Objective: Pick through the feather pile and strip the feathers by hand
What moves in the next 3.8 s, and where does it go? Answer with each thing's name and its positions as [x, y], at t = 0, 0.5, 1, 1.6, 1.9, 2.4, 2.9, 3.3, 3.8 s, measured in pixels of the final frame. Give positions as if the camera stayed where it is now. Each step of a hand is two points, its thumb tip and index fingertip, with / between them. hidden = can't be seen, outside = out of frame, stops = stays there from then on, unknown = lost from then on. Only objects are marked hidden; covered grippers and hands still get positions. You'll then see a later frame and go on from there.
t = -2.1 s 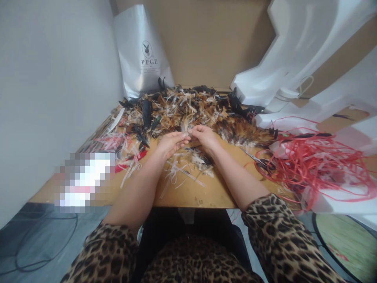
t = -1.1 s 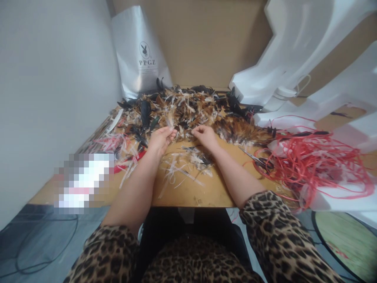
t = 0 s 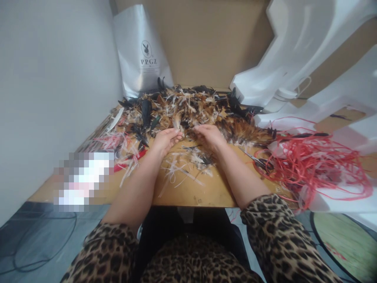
small bunch of brown feathers: [177, 123] [182, 126] [181, 126] [185, 129] [173, 120] [169, 120] [172, 121] [180, 127] [176, 123]
left hand: [180, 131]/[180, 131] [185, 135]/[186, 133] [184, 133]/[184, 133] [187, 136]/[187, 137] [177, 127]/[176, 129] [172, 126]/[172, 127] [175, 129]/[175, 129] [182, 134]/[181, 134] [179, 128]/[179, 129]
right hand: [195, 128]/[193, 130] [186, 129]/[185, 131] [187, 129]/[192, 133] [185, 132]/[189, 135] [188, 130]/[188, 132] [183, 134]/[181, 135] [186, 132]/[186, 133] [189, 131]/[188, 133] [184, 128]/[183, 128]

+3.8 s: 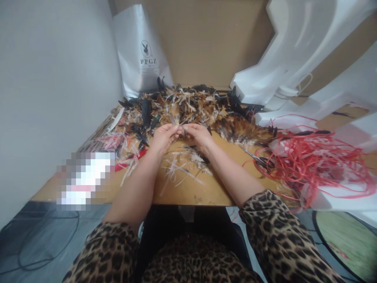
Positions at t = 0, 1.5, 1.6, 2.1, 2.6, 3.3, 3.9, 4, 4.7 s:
small bunch of brown feathers: [176, 122] [181, 127] [181, 127] [168, 118] [169, 120] [178, 125] [179, 124] [180, 124] [184, 127]
left hand: [179, 127]/[179, 128] [185, 134]/[184, 135] [185, 133]/[184, 135] [173, 126]/[173, 127] [174, 127]/[174, 127] [182, 132]/[181, 132] [183, 131]/[182, 132] [183, 131]/[182, 132] [185, 134]/[184, 134]
right hand: [184, 127]/[183, 127] [184, 128]/[185, 130] [185, 127]/[186, 129] [188, 131]/[187, 132] [184, 135]/[184, 136] [183, 130]/[188, 132] stops

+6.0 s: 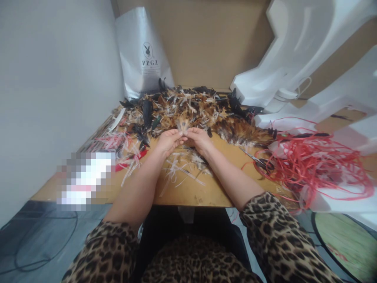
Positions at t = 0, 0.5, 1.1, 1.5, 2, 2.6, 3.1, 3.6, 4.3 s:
small bunch of brown feathers: [183, 127] [184, 127] [184, 127] [184, 127] [184, 125] [186, 126] [172, 120] stops
left hand: [183, 133]/[183, 134] [185, 134]/[185, 134] [185, 133]/[184, 134] [186, 134]/[185, 134] [187, 135]/[187, 134] [189, 135]/[187, 136] [177, 126]/[177, 128] [175, 125]/[174, 127] [175, 126]/[174, 127]
right hand: [184, 132]/[187, 133] [185, 131]/[187, 132] [185, 129]/[188, 131] [185, 129]/[188, 131] [185, 129]/[189, 135] [185, 130]/[188, 135] [196, 124]/[196, 126] [192, 123]/[194, 128] [191, 135]/[192, 137]

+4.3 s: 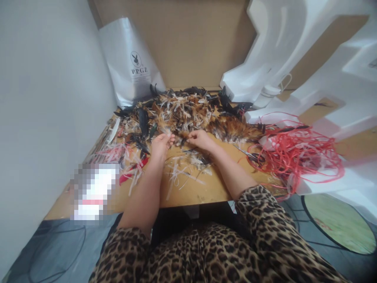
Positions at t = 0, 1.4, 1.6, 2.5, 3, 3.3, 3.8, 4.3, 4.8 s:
small bunch of brown feathers: [167, 130] [174, 131] [176, 131] [179, 132] [181, 134] stops
brown feather: [184, 135] [189, 129] [187, 129] [188, 130] hidden hidden hidden hidden hidden
left hand: [172, 134]/[171, 135] [178, 138]/[178, 138] [181, 140]/[181, 139] [183, 140]/[183, 141] [185, 141]/[184, 143] [184, 141]/[183, 143] [183, 140]/[182, 141] [183, 142]/[183, 143] [185, 143]/[185, 144]
right hand: [188, 141]/[189, 141] [188, 129]/[193, 132] [185, 133]/[189, 135] [186, 135]/[189, 137] [183, 137]/[185, 138] stops

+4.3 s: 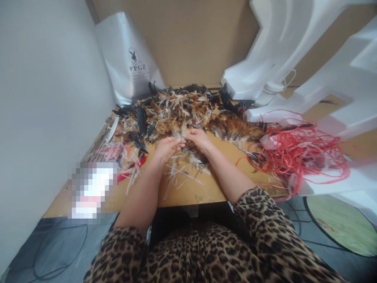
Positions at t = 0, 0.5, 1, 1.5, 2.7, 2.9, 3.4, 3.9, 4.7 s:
small bunch of brown feathers: [180, 132] [181, 133] [181, 132] [168, 128] [173, 130] [174, 130] [174, 128] [176, 130] [179, 129]
left hand: [181, 140]/[181, 141] [183, 142]/[183, 142] [184, 141]/[183, 142] [174, 134]/[173, 136] [178, 139]/[178, 138] [178, 141]/[179, 139] [178, 137]/[178, 137] [180, 139]/[180, 139] [182, 138]/[181, 140]
right hand: [182, 135]/[186, 138] [181, 137]/[183, 139] [181, 135]/[185, 138] [187, 132]/[188, 133] [190, 129]/[191, 130] [189, 129]/[190, 130] [185, 131]/[187, 135] [183, 133]/[187, 135] [181, 134]/[185, 136]

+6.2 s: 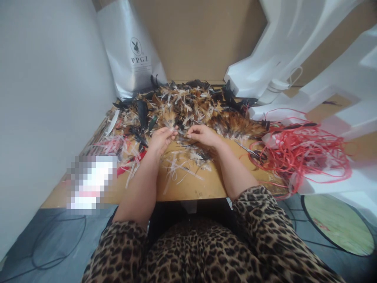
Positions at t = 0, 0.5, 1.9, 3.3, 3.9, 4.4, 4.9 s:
small bunch of brown feathers: [169, 120] [168, 119] [173, 123] [178, 124] [182, 127] [182, 126] [184, 125]
dark grey-brown feather: [182, 135] [183, 127] [185, 129] [184, 127] [189, 126] hidden hidden
left hand: [175, 129]/[173, 131] [174, 129]/[173, 129] [176, 133]/[175, 133] [181, 133]/[180, 133] [185, 136]/[184, 136] [185, 135]/[185, 135] [188, 136]/[187, 136]
right hand: [188, 136]/[188, 137] [187, 132]/[188, 133] [188, 135]/[189, 133] [184, 131]/[187, 133] [188, 128]/[191, 132] [186, 130]/[190, 135] [185, 131]/[189, 135]

